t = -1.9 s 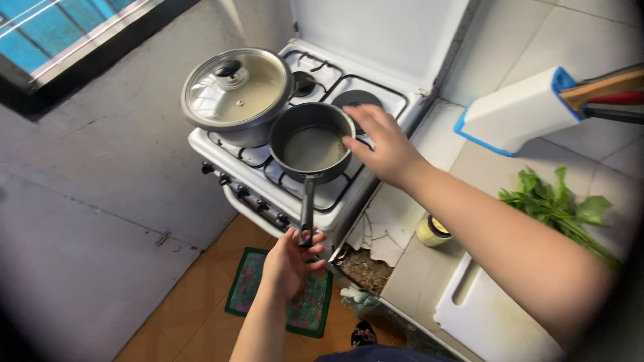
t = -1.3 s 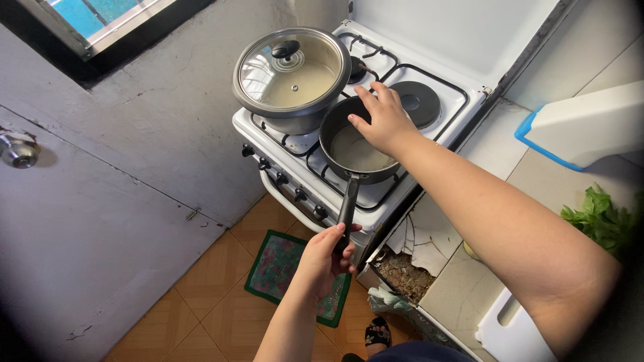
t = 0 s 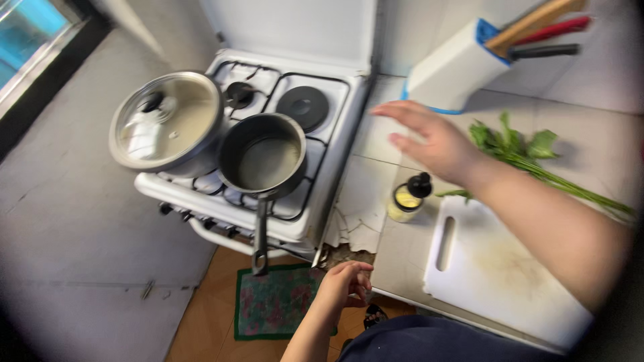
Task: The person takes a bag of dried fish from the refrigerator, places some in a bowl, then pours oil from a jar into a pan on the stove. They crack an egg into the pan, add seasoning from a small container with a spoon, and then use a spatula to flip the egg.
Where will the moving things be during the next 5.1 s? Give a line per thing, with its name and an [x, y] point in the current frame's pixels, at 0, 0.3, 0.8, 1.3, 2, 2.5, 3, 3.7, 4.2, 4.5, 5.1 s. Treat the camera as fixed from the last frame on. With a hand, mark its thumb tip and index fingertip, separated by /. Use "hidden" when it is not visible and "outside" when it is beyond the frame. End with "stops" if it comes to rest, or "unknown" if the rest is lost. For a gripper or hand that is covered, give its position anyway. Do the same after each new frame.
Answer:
white egg: hidden [599, 230] [599, 230] [595, 230] [410, 261] [381, 253] [389, 248] [267, 160] [249, 130] stops
left hand: [355, 265]/[370, 270] [396, 249]/[407, 257] [498, 258]/[505, 264] [467, 282]/[473, 285] [357, 306]/[364, 305] [313, 299]/[322, 300] [336, 296]/[345, 296] [264, 154]/[266, 145] [255, 134]/[248, 129] stops
right hand: [394, 140]/[378, 115] [634, 164]/[632, 140] [592, 246]/[597, 224] [578, 241]/[582, 215] [408, 272]/[404, 246] [381, 265]/[380, 240] [390, 256]/[387, 238] [271, 135]/[265, 156] [254, 124]/[250, 129] stops

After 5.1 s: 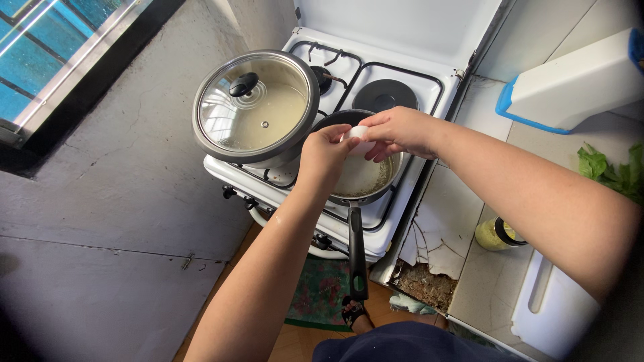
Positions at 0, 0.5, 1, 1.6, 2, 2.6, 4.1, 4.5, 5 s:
white egg: [360, 139] [355, 144] [353, 150] [356, 152] [355, 155] [354, 157] [360, 167] [358, 166] [356, 155]
left hand: [357, 140]/[347, 128] [356, 150]/[344, 148] [357, 153]/[344, 157] [363, 162]/[344, 155] [359, 163]/[345, 161] [358, 164]/[344, 163] [361, 173]/[344, 175] [362, 178]/[344, 172] [351, 167]/[339, 159]
right hand: [364, 135]/[352, 137] [360, 143]/[347, 142] [358, 146]/[348, 145] [361, 153]/[346, 151] [360, 157]/[348, 156] [362, 158]/[350, 155] [364, 169]/[351, 162] [366, 171]/[349, 163] [361, 169]/[346, 156]

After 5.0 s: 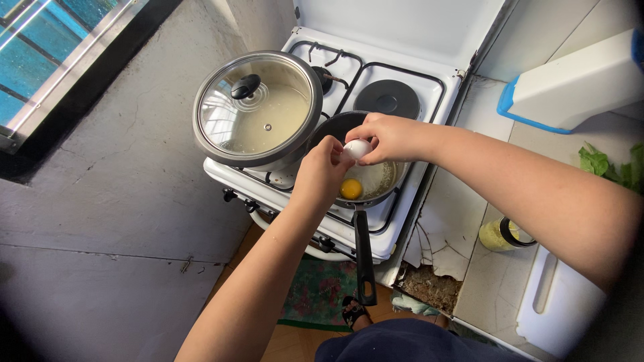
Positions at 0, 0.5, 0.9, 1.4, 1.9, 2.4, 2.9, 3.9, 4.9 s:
white egg: [357, 151] [353, 151] [355, 144] [352, 149] [352, 145] [354, 145] [357, 146] [355, 139] [545, 194]
left hand: [352, 163]/[340, 154] [378, 260]/[362, 272] [370, 255]/[371, 270] [368, 258]/[369, 268] [369, 258]/[370, 266] [367, 254]/[368, 262] [362, 252]/[363, 263] [360, 253]/[360, 262] [350, 249]/[351, 265]
right hand: [363, 165]/[347, 151] [355, 168]/[341, 144] [357, 162]/[341, 134] [359, 165]/[339, 138] [360, 162]/[340, 136] [361, 161]/[343, 134] [364, 162]/[346, 135] [363, 159]/[347, 133] [562, 199]/[558, 190]

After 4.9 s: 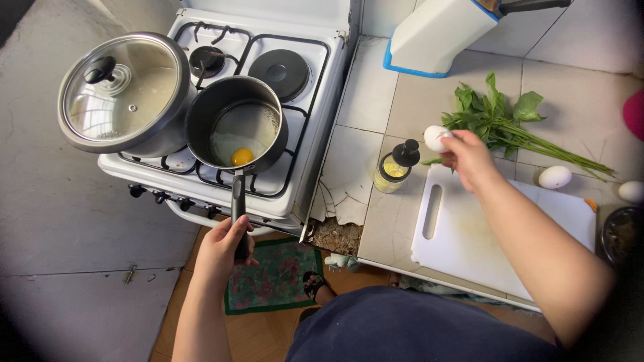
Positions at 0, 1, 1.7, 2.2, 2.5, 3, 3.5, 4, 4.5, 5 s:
white egg: [438, 139] hidden [422, 157] stops
white seasoning spoon with black lid handle: [406, 155] [410, 159] [426, 151] [435, 144] [382, 110] [253, 93] [242, 92] [247, 95] [260, 95] [235, 82]
right hand: [445, 140]/[444, 133] [409, 164]/[406, 152] [441, 140]/[438, 139] [461, 129]/[454, 129] [418, 96]/[408, 95] [277, 73]/[273, 75] [266, 70]/[262, 69] [271, 76]/[268, 75] [286, 75]/[283, 73] [258, 60]/[256, 58]

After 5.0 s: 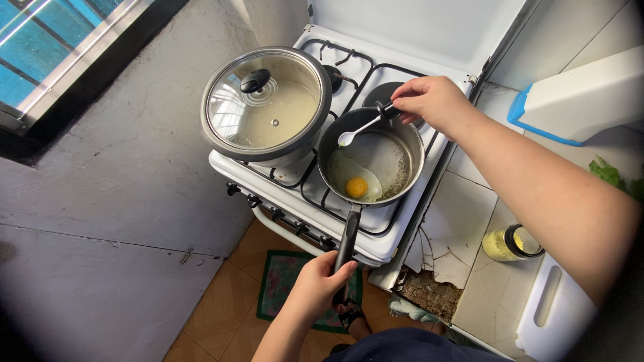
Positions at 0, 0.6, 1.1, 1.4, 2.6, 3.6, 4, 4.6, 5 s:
dark saucepan with black handle: [370, 158] [369, 161] [376, 165] [368, 169] [370, 177] [367, 177] [364, 178] [362, 179] [358, 179]
white seasoning spoon with black lid handle: [376, 120] [392, 142] [480, 159] [623, 225] [602, 259] [482, 181] [412, 165] [364, 153] [382, 159]
left hand: [356, 262]/[351, 274] [352, 262]/[348, 275] [354, 263]/[350, 273] [343, 267]/[339, 279] [349, 274]/[347, 288] [347, 281]/[345, 289] [347, 282]/[342, 292] [342, 282]/[339, 294] [342, 280]/[336, 292]
right hand: [398, 101]/[393, 98] [409, 120]/[404, 116] [490, 138]/[481, 122] [603, 187]/[594, 173] [589, 231]/[579, 223] [493, 147]/[482, 144] [428, 141]/[423, 138] [382, 133]/[379, 130] [401, 141]/[397, 128]

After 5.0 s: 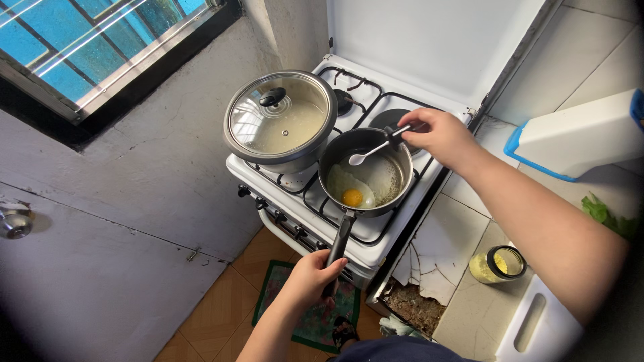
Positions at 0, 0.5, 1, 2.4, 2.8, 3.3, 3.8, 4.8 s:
white egg: hidden hidden hidden outside outside outside outside [572, 355]
white seasoning spoon with black lid handle: [385, 144] [503, 166] [551, 215] [561, 282] stops
left hand: [347, 258]/[341, 271] [351, 255]/[346, 267] [340, 241]/[346, 256] [559, 355]/[546, 348] outside outside/[524, 357] outside/[526, 358] [321, 289]/[342, 287]
right hand: [404, 137]/[401, 126] [541, 157]/[528, 152] [568, 204]/[559, 194] outside outside [617, 284]/[617, 265] outside outside/[564, 326]

